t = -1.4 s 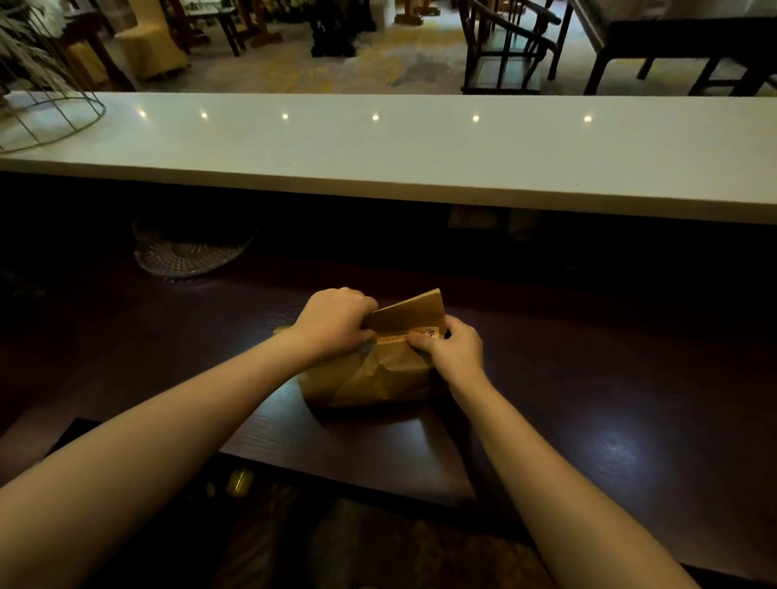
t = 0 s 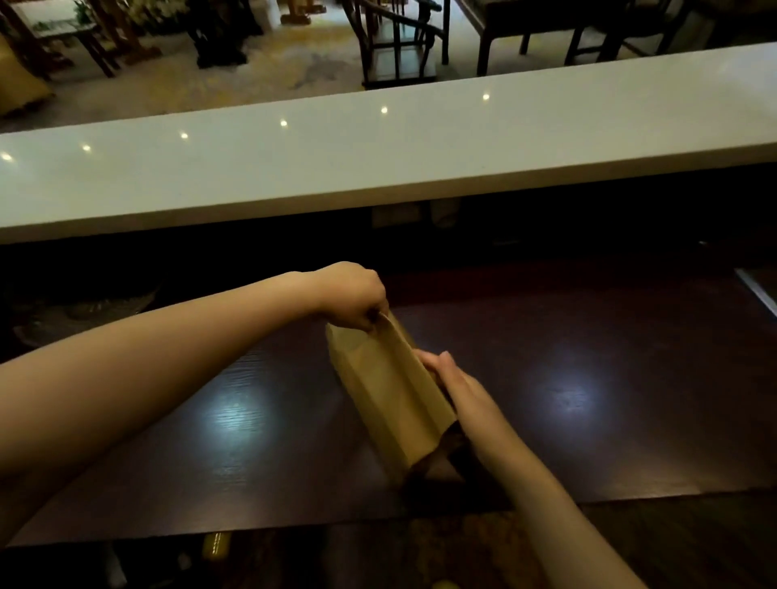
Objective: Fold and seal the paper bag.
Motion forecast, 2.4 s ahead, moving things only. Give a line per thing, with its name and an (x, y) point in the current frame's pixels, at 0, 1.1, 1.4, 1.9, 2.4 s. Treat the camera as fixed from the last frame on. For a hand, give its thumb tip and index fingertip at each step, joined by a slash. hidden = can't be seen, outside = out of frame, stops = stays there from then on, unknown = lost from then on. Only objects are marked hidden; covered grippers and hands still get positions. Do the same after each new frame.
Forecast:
brown paper bag: (395, 395) (405, 221) (417, 58) (410, 70) (412, 68)
left hand: (375, 326)/(371, 316) (309, 118)/(329, 136) outside outside outside
right hand: (434, 353)/(400, 348) (478, 142)/(478, 144) outside outside/(456, 2) outside

